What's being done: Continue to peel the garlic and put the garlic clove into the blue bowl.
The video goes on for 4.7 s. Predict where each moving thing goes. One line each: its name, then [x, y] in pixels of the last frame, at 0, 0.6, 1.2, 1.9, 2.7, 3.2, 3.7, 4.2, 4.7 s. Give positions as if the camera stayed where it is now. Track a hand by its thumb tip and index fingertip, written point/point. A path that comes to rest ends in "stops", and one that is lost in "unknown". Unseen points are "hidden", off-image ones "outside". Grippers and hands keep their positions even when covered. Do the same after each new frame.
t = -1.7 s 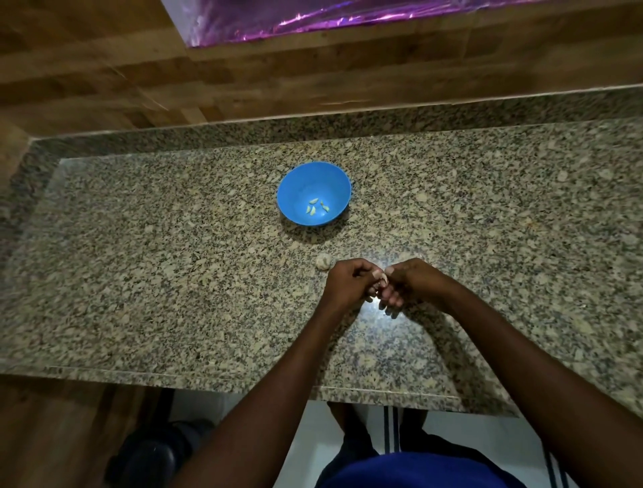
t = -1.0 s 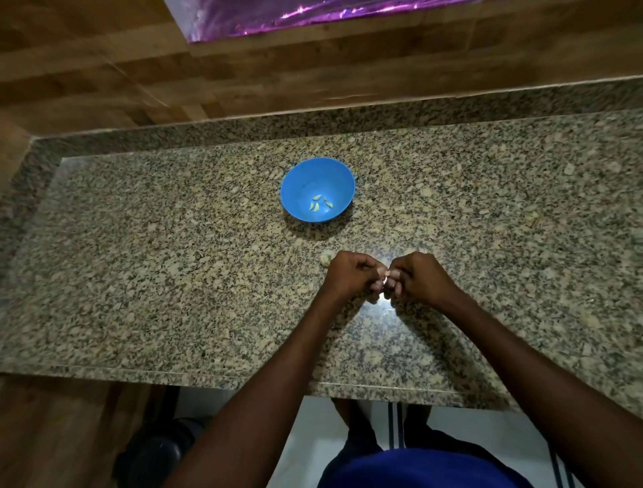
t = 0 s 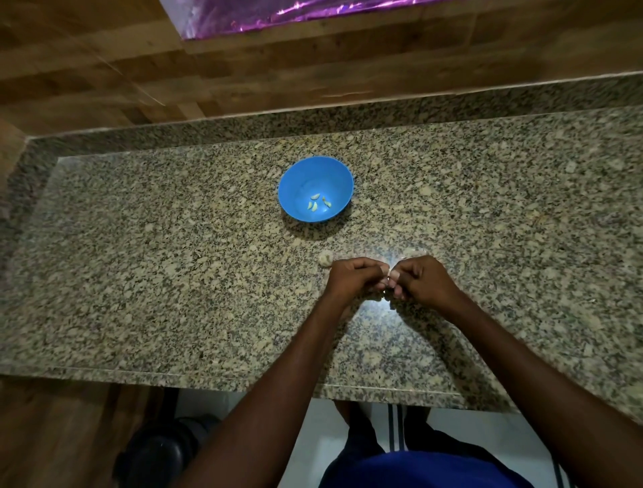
garlic clove: [389, 275] [389, 268] [390, 266] [390, 270] [387, 269] [390, 271] [394, 268] [393, 269] [400, 266]
left hand: [386, 271]/[387, 271] [384, 266]/[389, 262] [390, 267]/[390, 261] [387, 274]/[387, 266] [382, 274]/[386, 272] [390, 274]/[389, 270] [392, 270]/[392, 267] [387, 272]/[389, 267] [395, 265]/[398, 261]
right hand: [394, 273]/[392, 287] [396, 270]/[388, 278] [393, 271]/[387, 272] [396, 274]/[390, 274] [399, 272]/[393, 277] [395, 269]/[404, 282] [404, 271]/[407, 274] [402, 275]/[405, 279] [406, 269]/[404, 281]

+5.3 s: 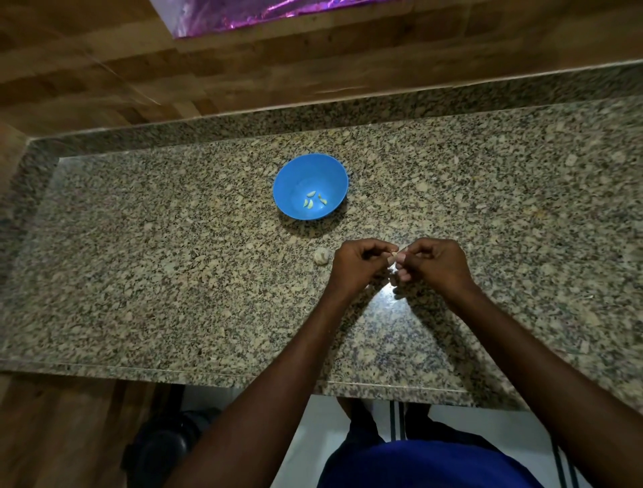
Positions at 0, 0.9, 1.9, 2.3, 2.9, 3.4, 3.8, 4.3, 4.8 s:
left hand: [395, 258]/[394, 251] [390, 259]/[391, 255] [396, 260]/[395, 259] [395, 263]/[394, 260] [384, 263]/[392, 256] [388, 269]/[389, 260] stops
right hand: [398, 256]/[403, 262] [396, 261]/[399, 268] [400, 257]/[406, 262] [402, 263]/[409, 266] [396, 269]/[398, 276] [395, 265]/[396, 272] [394, 264]/[389, 268] [396, 271]/[394, 273] [398, 274]/[396, 277]

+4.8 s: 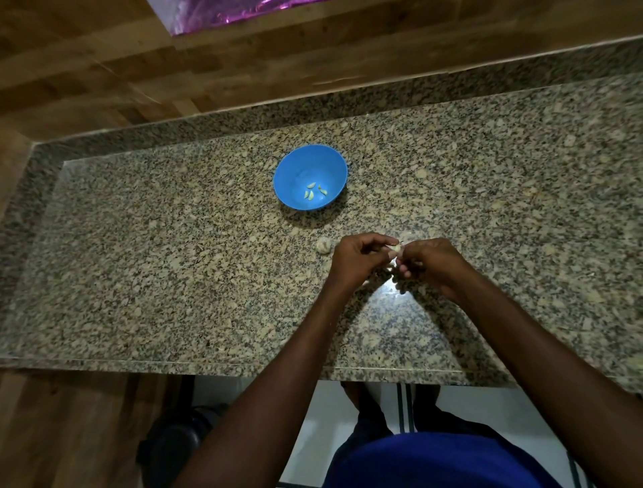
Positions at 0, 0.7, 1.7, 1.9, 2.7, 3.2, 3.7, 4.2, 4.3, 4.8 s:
garlic clove: [396, 249] [394, 252] [395, 248] [396, 249] [389, 241] stops
papery garlic skin scraps: hidden hidden hidden hidden [413, 248] [425, 247] [449, 246] [440, 254] [439, 255] [430, 263]
left hand: [390, 255]/[392, 244] [386, 252]/[389, 257] [386, 247]/[388, 247] [388, 250]/[389, 246] [387, 246]/[389, 242] [379, 241]/[381, 233] [437, 289]/[419, 277] [388, 283]/[394, 283] [380, 273]/[385, 272] [383, 279]/[387, 283]
right hand: [400, 259]/[397, 261] [401, 252]/[402, 252] [402, 253]/[395, 252] [405, 252]/[400, 252] [410, 252]/[411, 254] [422, 247]/[421, 254] [452, 252]/[445, 254] [441, 215]/[434, 215] [442, 217]/[436, 220] [433, 267]/[429, 271]

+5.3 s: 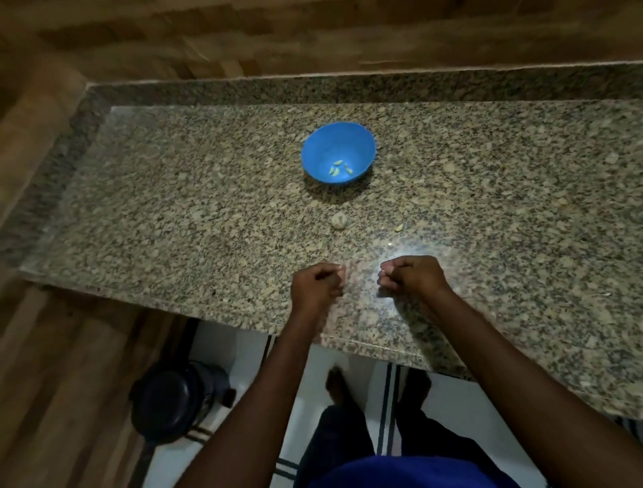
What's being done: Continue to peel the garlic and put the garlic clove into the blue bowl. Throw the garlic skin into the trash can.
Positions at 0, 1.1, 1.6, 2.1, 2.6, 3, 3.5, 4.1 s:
papery garlic skin scraps: [384, 270] [35, 460] [120, 427] [162, 405] hidden hidden hidden hidden
left hand: [343, 275]/[344, 272] [33, 468]/[40, 456] [118, 436]/[121, 427] [160, 404]/[166, 402] [157, 405]/[165, 401] [111, 413]/[112, 407] [44, 382]/[51, 374] [318, 262]/[329, 262]
right hand: [387, 275]/[385, 275] [58, 441]/[53, 442] [128, 412]/[133, 411] [161, 398]/[168, 398] [144, 379]/[148, 389] [124, 382]/[117, 396] [85, 345]/[84, 354] [371, 256]/[361, 264]

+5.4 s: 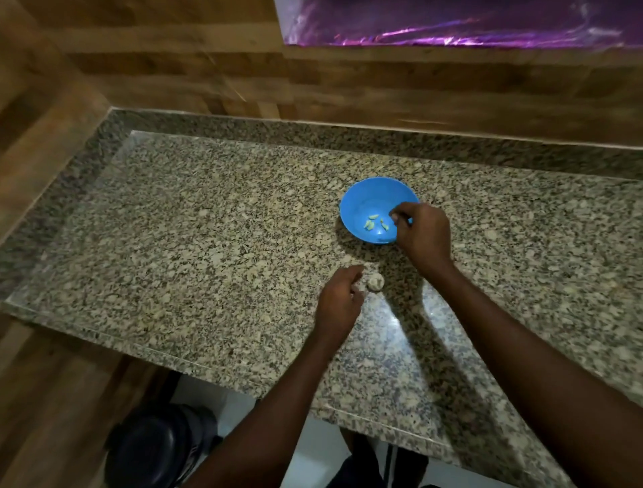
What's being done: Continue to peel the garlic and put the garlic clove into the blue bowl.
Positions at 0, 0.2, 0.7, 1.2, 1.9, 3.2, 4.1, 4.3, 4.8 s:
garlic bulb: [375, 282] [376, 282] [397, 289] [418, 282] [409, 270] [399, 280] stops
garlic clove: [393, 214] [364, 227] stops
garlic clove: hidden hidden hidden hidden [438, 286] hidden hidden [453, 323] [451, 321]
left hand: [356, 292]/[361, 267] [373, 291]/[379, 268] [393, 300]/[396, 280] [419, 297]/[422, 278] [413, 284]/[411, 265] [410, 325]/[419, 311] [424, 336]/[413, 301] stops
right hand: [396, 217]/[393, 219] [404, 271]/[400, 273] [410, 299]/[407, 298] [430, 294]/[424, 295] [437, 296]/[439, 295] [452, 320]/[456, 317] [452, 320]/[456, 322] [453, 331]/[460, 334] [459, 324]/[463, 326]

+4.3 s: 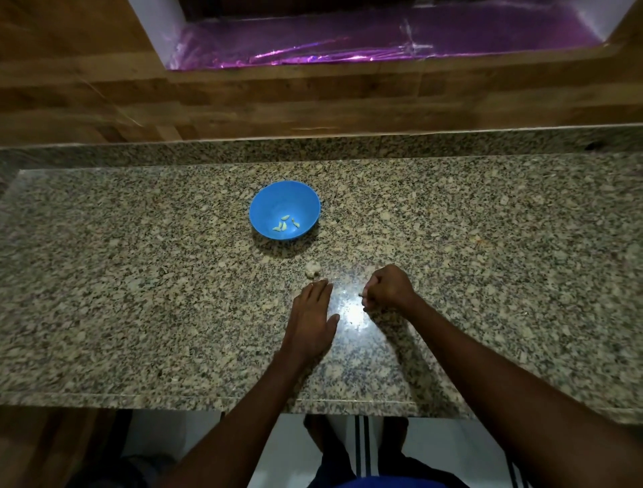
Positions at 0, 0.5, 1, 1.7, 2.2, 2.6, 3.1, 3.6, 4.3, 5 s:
garlic clove: [363, 296] [361, 295] [352, 296] [366, 286] [367, 286] [367, 287] [363, 279] stops
left hand: [337, 313]/[328, 284] [337, 313]/[328, 283] [349, 295]/[351, 293] [362, 289]/[359, 285] [355, 290]/[354, 286] [351, 284]/[354, 275] [358, 279]/[358, 278] [352, 284]/[351, 282] [356, 288]/[356, 286] [353, 286]/[355, 286]
right hand: [364, 303]/[369, 304] [367, 295]/[370, 296] [355, 298]/[358, 301] [375, 286]/[373, 291] [368, 290]/[374, 296] [368, 281]/[369, 294] [367, 284]/[368, 293] [365, 282]/[365, 292] [363, 282]/[367, 301] [370, 281]/[372, 295]

